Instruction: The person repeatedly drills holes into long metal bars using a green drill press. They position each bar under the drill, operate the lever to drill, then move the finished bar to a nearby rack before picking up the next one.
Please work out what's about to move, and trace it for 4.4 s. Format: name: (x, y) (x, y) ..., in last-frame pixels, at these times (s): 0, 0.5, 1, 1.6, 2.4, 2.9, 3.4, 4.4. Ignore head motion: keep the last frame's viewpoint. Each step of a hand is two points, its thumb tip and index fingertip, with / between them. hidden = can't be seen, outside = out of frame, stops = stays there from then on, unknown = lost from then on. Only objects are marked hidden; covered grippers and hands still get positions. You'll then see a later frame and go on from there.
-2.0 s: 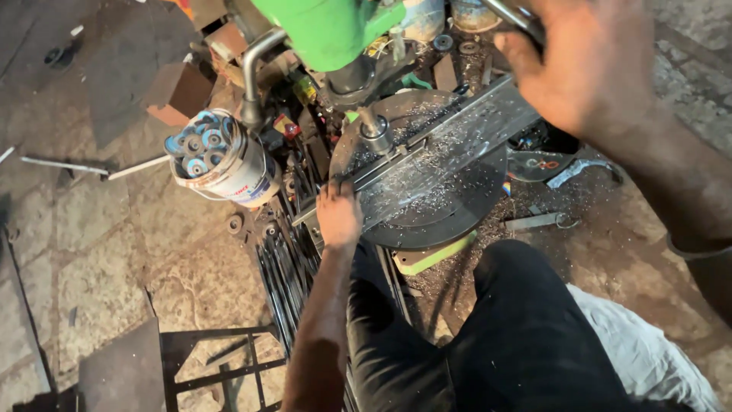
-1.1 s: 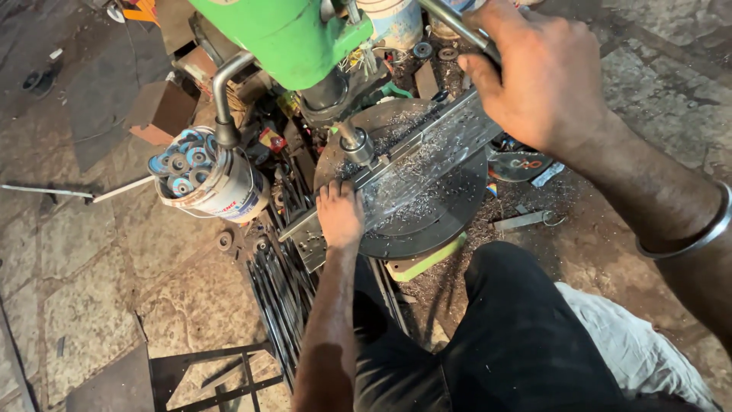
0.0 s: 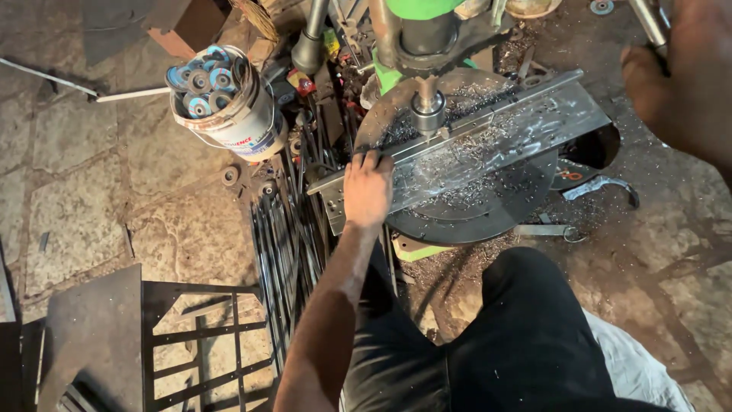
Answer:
drill press feed lever: (650, 23) (613, 28) (646, 21) (606, 33) outside hidden hidden outside
short square metal bar: (430, 141) (432, 141) (432, 144) (429, 145) (432, 135) (433, 123) (430, 117) (428, 135)
left hand: (389, 169)/(387, 163) (392, 169)/(389, 161) (395, 172)/(383, 160) (396, 171)/(384, 161) (383, 171)/(386, 160) (384, 165)/(386, 148) (387, 163)/(387, 143) (404, 162)/(385, 151)
right hand: (630, 55)/(658, 26) (606, 66)/(630, 51) (622, 60)/(644, 38) (597, 65)/(612, 63) (529, 10)/(542, 11) unknown

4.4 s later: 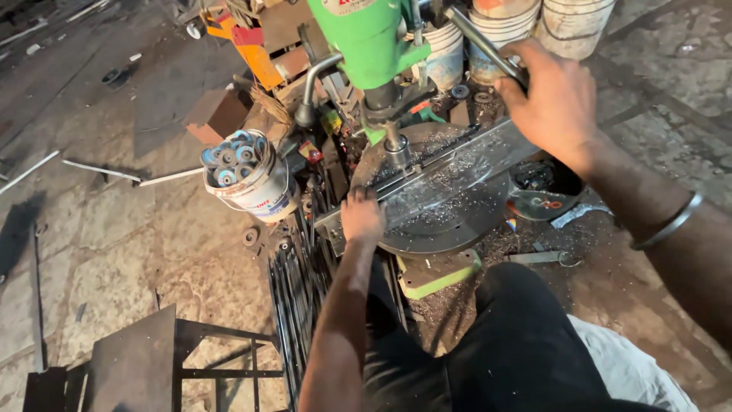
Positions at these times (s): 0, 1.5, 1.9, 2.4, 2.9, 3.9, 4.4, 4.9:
drill press feed lever: (489, 49) (487, 74) (485, 86) (499, 92) (498, 79) (497, 82) (501, 84) (479, 72)
short square metal bar: (405, 180) (368, 238) (356, 208) (360, 199) (357, 200) (356, 199) (358, 199) (362, 195)
left hand: (387, 202)/(371, 195) (350, 233)/(343, 224) (356, 221)/(355, 209) (356, 211)/(356, 201) (353, 214)/(354, 202) (353, 212)/(354, 199) (354, 212)/(351, 203) (351, 216)/(352, 205)
right hand: (502, 81)/(511, 53) (502, 110)/(509, 92) (489, 111)/(504, 94) (494, 109)/(507, 98) (495, 94)/(499, 104) (506, 109)/(510, 110) (508, 111)/(508, 113) (466, 73)/(473, 74)

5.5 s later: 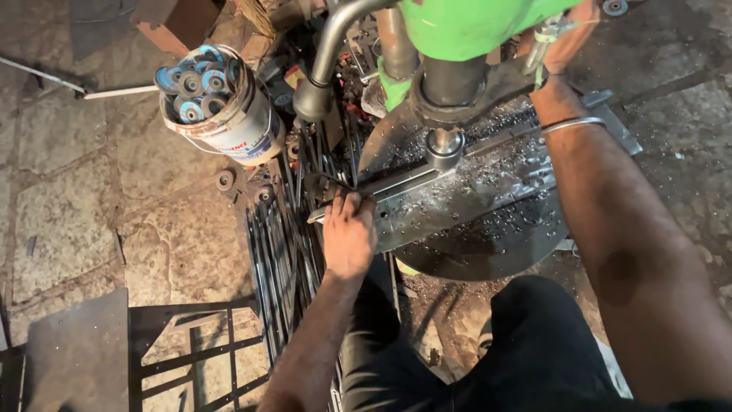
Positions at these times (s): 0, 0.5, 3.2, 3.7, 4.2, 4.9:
short square metal bar: hidden hidden outside (373, 309) (390, 235) (388, 235)
left hand: (370, 218)/(369, 199) (371, 217)/(371, 202) outside (357, 327)/(341, 307) (379, 255)/(379, 234) (382, 251)/(381, 238)
right hand: (536, 5)/(553, 4) (519, 2)/outside unknown

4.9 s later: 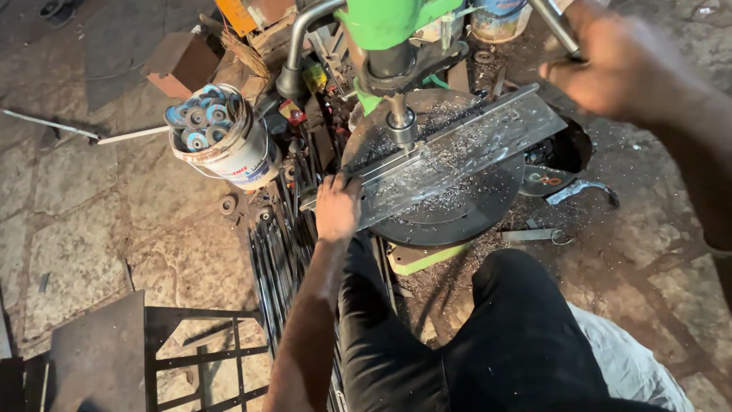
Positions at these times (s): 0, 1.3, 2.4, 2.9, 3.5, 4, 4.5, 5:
drill press feed lever: (557, 25) (539, 48) hidden hidden (530, 21) (564, 12) (566, 27) (584, 32)
short square metal bar: (364, 179) (363, 183) (361, 172) (363, 172) (365, 174) (366, 197) (368, 204) (382, 200)
left hand: (359, 191)/(358, 182) (359, 194)/(358, 185) (353, 190)/(354, 181) (355, 188)/(356, 181) (361, 187)/(359, 182) (350, 217)/(336, 206) (354, 222)/(340, 205) (361, 218)/(350, 204)
right hand: (554, 74)/(566, 49) (530, 85)/(546, 87) (467, 12)/(470, 15) outside (516, 76)/(525, 69) (576, 63)/(594, 13) (578, 73)/(595, 26) (588, 76)/(603, 35)

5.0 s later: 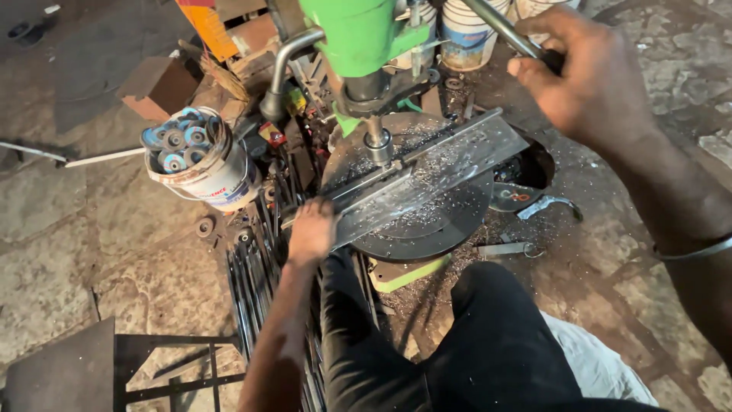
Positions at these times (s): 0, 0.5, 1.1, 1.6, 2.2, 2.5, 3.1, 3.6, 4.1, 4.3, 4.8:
drill press feed lever: (508, 32) (500, 26) (502, 29) (525, 50) (521, 51) (507, 60) (507, 59) (471, 54) hidden hidden hidden
short square metal bar: (359, 199) (384, 173) (386, 174) (391, 175) stops
left hand: (340, 216)/(329, 203) (366, 191)/(358, 183) (358, 195)/(353, 190) (359, 199)/(353, 193) (363, 199)/(353, 191) (363, 199)/(354, 190) (354, 204)/(353, 192) stops
right hand: (515, 66)/(523, 34) (511, 63)/(520, 31) (515, 67)/(520, 32) (517, 99)/(538, 71) (518, 98)/(541, 85) (506, 98)/(516, 86) (505, 94)/(517, 94) (452, 73)/(462, 73) (441, 32)/(450, 34) (441, 33)/(449, 28) (426, 31)/(439, 15)

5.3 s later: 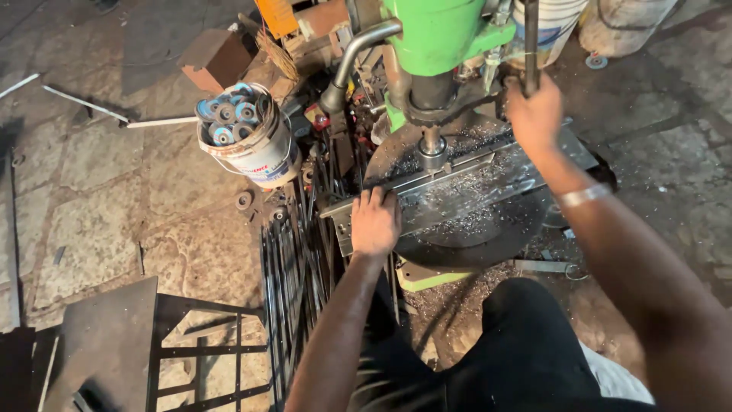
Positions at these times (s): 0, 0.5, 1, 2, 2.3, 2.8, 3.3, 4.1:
drill press feed lever: (532, 48) (579, 58) (597, 69) (591, 94) (589, 103) (602, 108) (602, 117) (624, 126)
short square metal bar: (435, 177) (427, 188) (413, 196) (378, 229) (370, 238) (382, 230) stops
left hand: (398, 205)/(392, 195) (391, 207)/(383, 193) (377, 215)/(379, 199) (394, 246)/(381, 228) (357, 246)/(359, 238) (372, 238)/(361, 228) (369, 240)/(359, 220) (370, 240)/(365, 228)
right hand: (513, 79)/(522, 80) (596, 112)/(620, 71) (598, 130)/(622, 91) (590, 148)/(613, 114) (593, 151)/(616, 120) (602, 145)/(625, 124) (600, 154)/(629, 124) (612, 157)/(631, 126)

